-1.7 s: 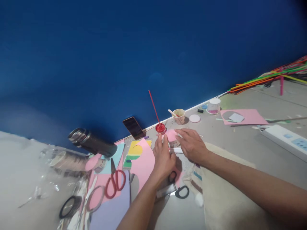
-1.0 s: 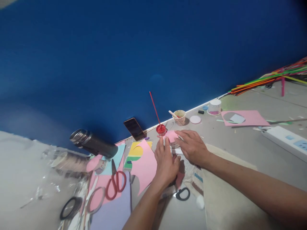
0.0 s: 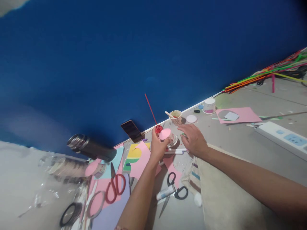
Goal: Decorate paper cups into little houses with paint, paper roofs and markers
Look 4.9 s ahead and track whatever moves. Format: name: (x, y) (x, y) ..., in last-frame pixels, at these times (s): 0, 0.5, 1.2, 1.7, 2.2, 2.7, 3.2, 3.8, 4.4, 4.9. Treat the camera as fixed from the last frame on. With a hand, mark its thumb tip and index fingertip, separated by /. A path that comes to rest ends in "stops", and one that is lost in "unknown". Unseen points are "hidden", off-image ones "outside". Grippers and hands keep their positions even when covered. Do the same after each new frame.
decorated paper cup with pink top: (167, 137) (160, 143) (65, 193) (115, 157) (120, 149) stops
left hand: (169, 138)/(157, 126) (152, 139)/(157, 133) (66, 192)/(35, 206) (115, 156)/(100, 154) (121, 151)/(107, 148) (138, 190)/(142, 192) (156, 177)/(159, 177) (152, 176)/(153, 175) (154, 180)/(157, 179) (153, 180)/(157, 181)
right hand: (183, 135)/(176, 130) (181, 136)/(180, 139) (181, 140)/(181, 142) (182, 142)/(182, 144) (181, 142)/(182, 144) (184, 139)/(185, 142) (180, 136)/(182, 140) (181, 137)/(182, 140) (180, 141)/(186, 145) (180, 137)/(187, 144)

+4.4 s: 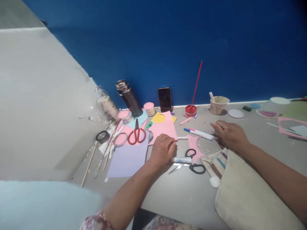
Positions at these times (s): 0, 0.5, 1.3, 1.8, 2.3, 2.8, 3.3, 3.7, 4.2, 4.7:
plain white paper cup: hidden hidden hidden hidden hidden (92, 98) (140, 119) (184, 139) (190, 142) (162, 130)
left hand: (174, 143)/(177, 144) (172, 143)/(175, 145) (85, 98)/(89, 99) (107, 96)/(107, 96) unknown
right hand: (213, 125)/(217, 132) (214, 122)/(218, 132) (211, 125)/(216, 134) (210, 124)/(217, 133) (210, 126)/(217, 134) (209, 126)/(217, 134) (214, 124)/(215, 128) (198, 140)/(199, 128) (188, 149)/(186, 137) (205, 128)/(205, 135)

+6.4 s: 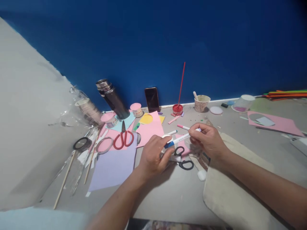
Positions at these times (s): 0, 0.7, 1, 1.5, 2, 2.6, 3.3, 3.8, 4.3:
white marker with blue tip: (184, 137) (201, 115) (194, 113) (190, 105) (189, 96) (212, 99) (198, 92) (170, 81) (167, 98)
blue marker cap: (169, 144) (187, 129) (187, 131) (188, 128) (182, 133) (149, 149) (147, 147) (145, 145) (145, 145)
pink paper sheet with round cutouts: (150, 130) (151, 126) (150, 125) (135, 126) (144, 128) stops
left hand: (171, 148)/(174, 139) (150, 144)/(156, 138) (146, 141)/(152, 138) (126, 134)/(132, 125) (180, 137)/(181, 131) (151, 150)/(152, 148) (162, 133)/(168, 129) (159, 132)/(170, 133) (158, 132)/(165, 130)
right hand: (187, 131)/(192, 136) (194, 120)/(195, 126) (194, 121)/(194, 128) (194, 120)/(195, 126) (193, 123)/(194, 129) (217, 117)/(221, 127) (202, 119)/(202, 125) (181, 113)/(182, 120) (180, 115)/(180, 123)

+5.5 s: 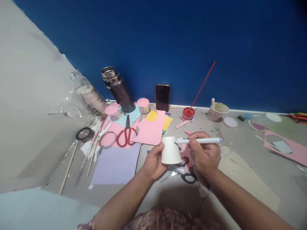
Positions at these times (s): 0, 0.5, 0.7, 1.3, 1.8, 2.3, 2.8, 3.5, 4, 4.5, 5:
plain white paper cup: (171, 150) (171, 152) (170, 151) (173, 152) (175, 153) (175, 155) stops
white marker with blue tip: (199, 141) (202, 136) (201, 136) (210, 156) (212, 162) (209, 162) (211, 156) (206, 165) (211, 162) (209, 165) (209, 165)
left hand: (165, 143)/(176, 140) (163, 143)/(177, 140) (162, 141)/(177, 140) (168, 143)/(180, 143) (169, 143)/(181, 146) (171, 146)/(182, 147) (171, 145)/(182, 148) (170, 144)/(178, 147) (169, 141)/(179, 146) stops
right hand: (189, 138)/(187, 142) (196, 131)/(194, 136) (194, 131)/(193, 136) (196, 151)/(197, 153) (199, 158)/(199, 158) (196, 159)/(197, 158) (201, 151)/(200, 154) (192, 164)/(193, 160) (200, 159)/(200, 158) (198, 162)/(197, 162) (196, 163)/(196, 162)

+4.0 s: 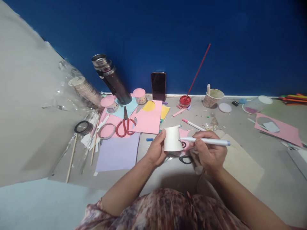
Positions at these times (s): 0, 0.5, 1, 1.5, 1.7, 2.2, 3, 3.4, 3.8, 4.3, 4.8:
white marker with blue tip: (205, 141) (203, 144) (203, 144) (202, 145) (202, 145) (204, 143) (196, 132) (186, 134) (197, 136) (196, 145) (194, 145)
right hand: (195, 139)/(195, 139) (193, 142)/(192, 143) (191, 143)/(191, 143) (191, 143)/(190, 143) (190, 143)/(190, 143) (194, 140)/(194, 141) (183, 141)/(188, 125) (173, 153)/(178, 127) (185, 145)/(189, 127) (186, 143)/(185, 142) (185, 145)/(183, 142)

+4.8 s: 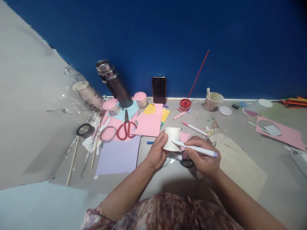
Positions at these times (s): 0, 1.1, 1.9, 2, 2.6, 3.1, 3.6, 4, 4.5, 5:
white marker with blue tip: (194, 148) (195, 148) (197, 148) (197, 148) (198, 148) (199, 147) (200, 148) (201, 148) (200, 149) (198, 149)
right hand: (185, 148)/(184, 146) (186, 148)/(185, 145) (187, 147)/(186, 144) (187, 147)/(186, 145) (188, 147)/(187, 144) (189, 147)/(189, 144) (190, 147)/(188, 144) (191, 146)/(190, 145) (189, 148)/(188, 145) (188, 148)/(187, 145)

